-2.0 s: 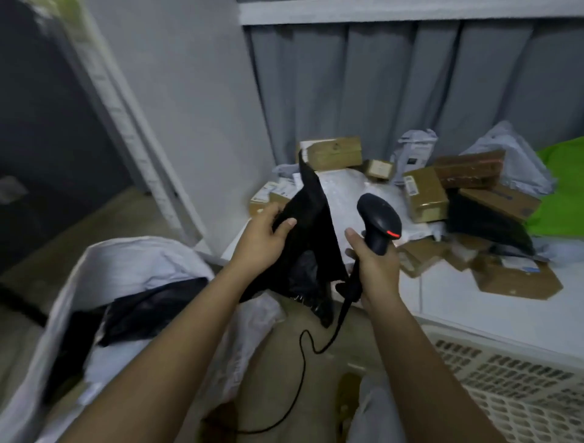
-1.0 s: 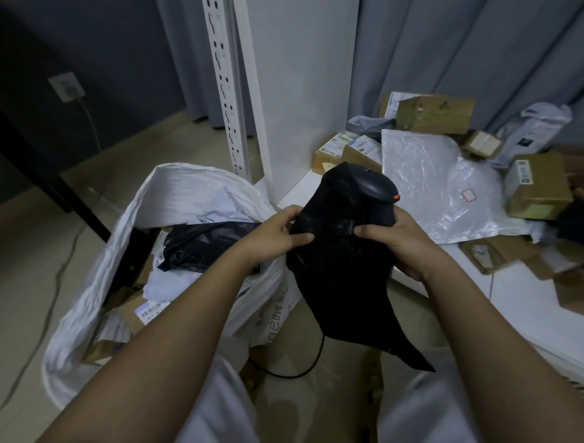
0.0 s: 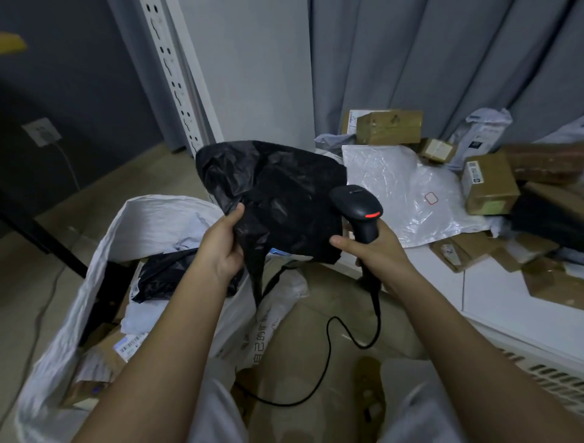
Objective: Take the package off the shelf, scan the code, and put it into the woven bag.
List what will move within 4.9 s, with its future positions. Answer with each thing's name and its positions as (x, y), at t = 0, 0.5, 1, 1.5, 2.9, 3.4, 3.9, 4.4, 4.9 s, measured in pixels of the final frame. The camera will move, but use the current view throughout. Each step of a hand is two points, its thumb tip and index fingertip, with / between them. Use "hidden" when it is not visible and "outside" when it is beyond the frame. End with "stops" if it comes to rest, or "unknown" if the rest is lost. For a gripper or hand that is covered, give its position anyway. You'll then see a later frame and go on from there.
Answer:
black barcode scanner: (361, 216) (346, 201) (359, 201) (374, 196) (318, 237) (311, 234) (279, 230) (258, 221) (272, 223)
black plastic mailer: (278, 201) (261, 257) (281, 287) (280, 284) (262, 246) (253, 246) (101, 221) (184, 249) (177, 250)
white woven bag: (151, 311) (151, 311) (151, 311) (151, 311) (151, 311) (151, 311) (151, 311) (152, 293) (163, 291)
left hand: (248, 206)/(261, 206) (215, 201)/(188, 207) (285, 260)/(282, 263) (287, 226)/(290, 229) (234, 212)/(241, 215) (228, 212)/(235, 215) (89, 219)/(94, 212) (203, 281)/(211, 259) (206, 259)/(212, 252)
right hand: (331, 238)/(347, 218) (318, 228)/(334, 211) (331, 225)/(348, 213) (342, 224)/(364, 195) (310, 259)/(329, 259) (304, 259)/(324, 259) (259, 241)/(271, 247) (246, 244)/(254, 235) (255, 242)/(265, 237)

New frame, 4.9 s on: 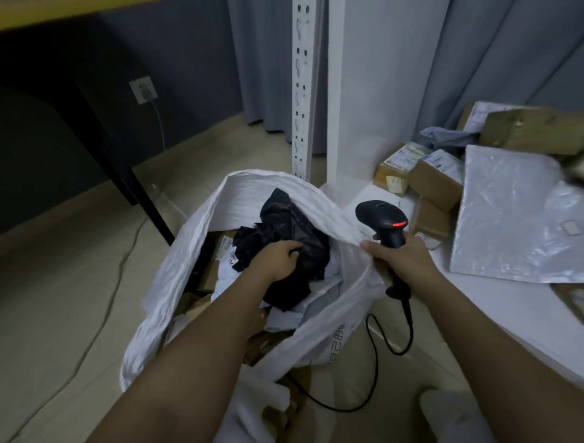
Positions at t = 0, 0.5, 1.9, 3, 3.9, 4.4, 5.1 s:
black barcode scanner: (387, 227) (544, 255) outside outside (534, 250) (525, 241) (370, 234)
black plastic mailer: (290, 242) (348, 272) stops
white padded envelope: (520, 215) (520, 215) (535, 159) (489, 156) (434, 126) (434, 101) (240, 211)
white woven bag: (260, 279) (263, 284) (263, 284) (263, 284) (263, 284) (263, 284) (254, 305)
left hand: (297, 249)/(301, 242) (413, 217)/(424, 212) outside (415, 164)/(346, 149) (381, 139)/(384, 137) (342, 135)/(347, 130) (203, 259)/(214, 240)
right hand: (363, 246)/(373, 242) (510, 258)/(516, 259) outside outside (481, 265)/(505, 285) (474, 265)/(479, 258) (347, 252)/(365, 250)

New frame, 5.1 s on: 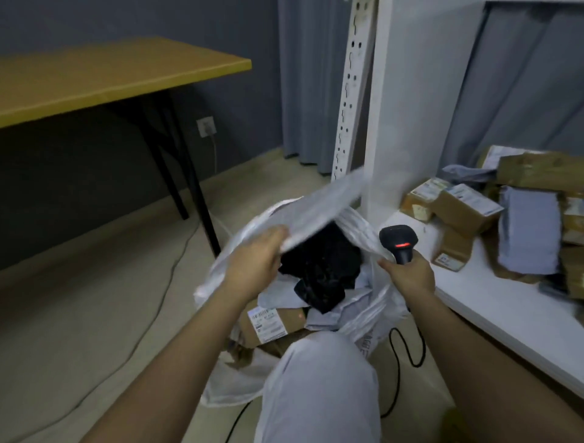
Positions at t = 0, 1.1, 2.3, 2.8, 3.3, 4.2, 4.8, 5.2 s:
black barcode scanner: (400, 245) (331, 239) (397, 40) (533, 53) outside outside outside outside
white padded envelope: (315, 210) (277, 229) stops
white woven bag: (301, 297) (287, 289) (303, 190) (309, 219) (261, 216) stops
cardboard box with yellow sticker: outside outside outside outside outside outside outside (575, 240)
left hand: (273, 250)/(281, 237) (229, 302)/(204, 296) (223, 53)/(230, 59) (217, 108)/(211, 101) (486, 165)/(511, 152) outside outside/(555, 216) outside/(524, 220)
right hand: (380, 258)/(394, 258) (328, 257)/(333, 258) (369, 70)/(381, 62) (487, 96)/(509, 80) outside outside outside outside

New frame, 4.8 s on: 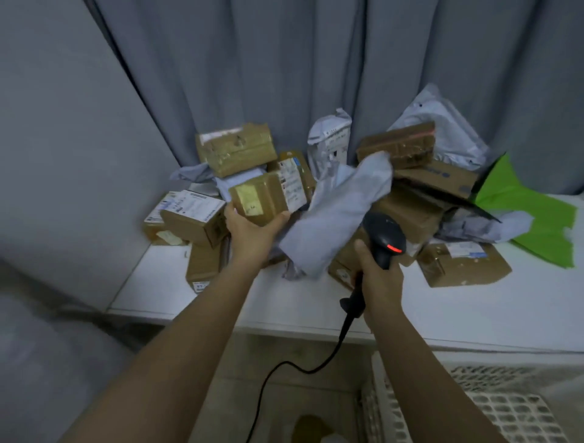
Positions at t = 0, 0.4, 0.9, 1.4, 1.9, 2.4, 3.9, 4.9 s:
black barcode scanner: (383, 243) (356, 276) (291, 278) hidden hidden hidden (345, 260) (266, 332)
cardboard box with yellow sticker: (269, 195) (221, 245) (26, 378) hidden hidden hidden hidden hidden
large light gray mailer: (336, 215) (336, 215) (336, 215) (336, 215) (336, 215) (336, 215) (305, 248) (159, 393)
left hand: (286, 209)/(242, 199) (246, 247)/(186, 234) (120, 355)/(49, 284) unknown
right hand: (357, 244)/(364, 250) (330, 283)/(339, 282) (231, 308)/(256, 276) unknown

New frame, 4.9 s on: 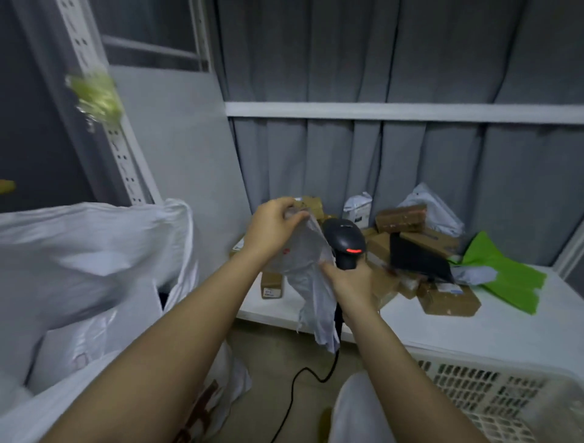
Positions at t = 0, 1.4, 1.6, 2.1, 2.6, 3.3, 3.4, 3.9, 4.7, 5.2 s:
black barcode scanner: (345, 245) (333, 200) (348, 196) (321, 223) (376, 195) (339, 248) (339, 247) (323, 213) (146, 204) (271, 244)
large light gray mailer: (308, 269) (272, 297) (279, 278) (286, 297) (297, 268) (267, 246) (267, 244) (252, 191) (15, 232) (98, 339)
left hand: (307, 209)/(300, 207) (251, 307)/(250, 299) (245, 283)/(247, 284) (282, 248)/(269, 235) (257, 234)/(256, 235) (271, 188)/(254, 198) (270, 188)/(253, 198) (209, 132)/(201, 155) outside (174, 240)/(179, 232)
right hand: (320, 260)/(330, 261) (303, 218)/(319, 214) (319, 210)/(336, 207) (307, 250)/(312, 237) (349, 215)/(362, 212) (327, 273)/(335, 267) (328, 274)/(337, 271) (303, 236)/(311, 235) (123, 221)/(134, 222) (254, 258)/(260, 262)

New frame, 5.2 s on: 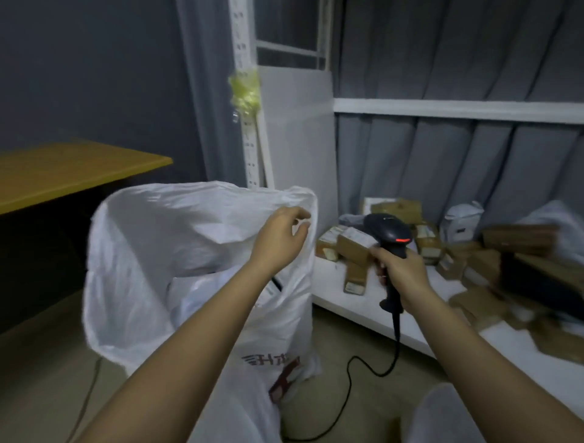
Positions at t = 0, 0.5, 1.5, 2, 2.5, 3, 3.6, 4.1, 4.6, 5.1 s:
black barcode scanner: (391, 240) (445, 285) (467, 276) (489, 248) (525, 225) (471, 250) (454, 247) (374, 225) (423, 278) (486, 329)
small lavender-gray mailer: hidden (410, 249) (426, 262) (417, 272) (393, 218) (395, 206) (385, 206) (216, 152) (233, 290) hidden
left hand: (306, 222)/(308, 216) (400, 277)/(396, 275) (410, 252)/(403, 260) (386, 219)/(403, 239) (390, 247)/(374, 229) (388, 232)/(368, 218) (376, 231)/(359, 215) (228, 187)/(208, 179) (320, 241)/(324, 233) (412, 347)/(406, 352)
right hand: (371, 250)/(375, 256) (430, 294)/(434, 294) (440, 280)/(447, 285) (451, 263)/(457, 259) (482, 223)/(495, 228) (436, 269)/(439, 273) (422, 267)/(430, 273) (352, 235)/(355, 242) (402, 282)/(406, 286) (467, 334)/(472, 336)

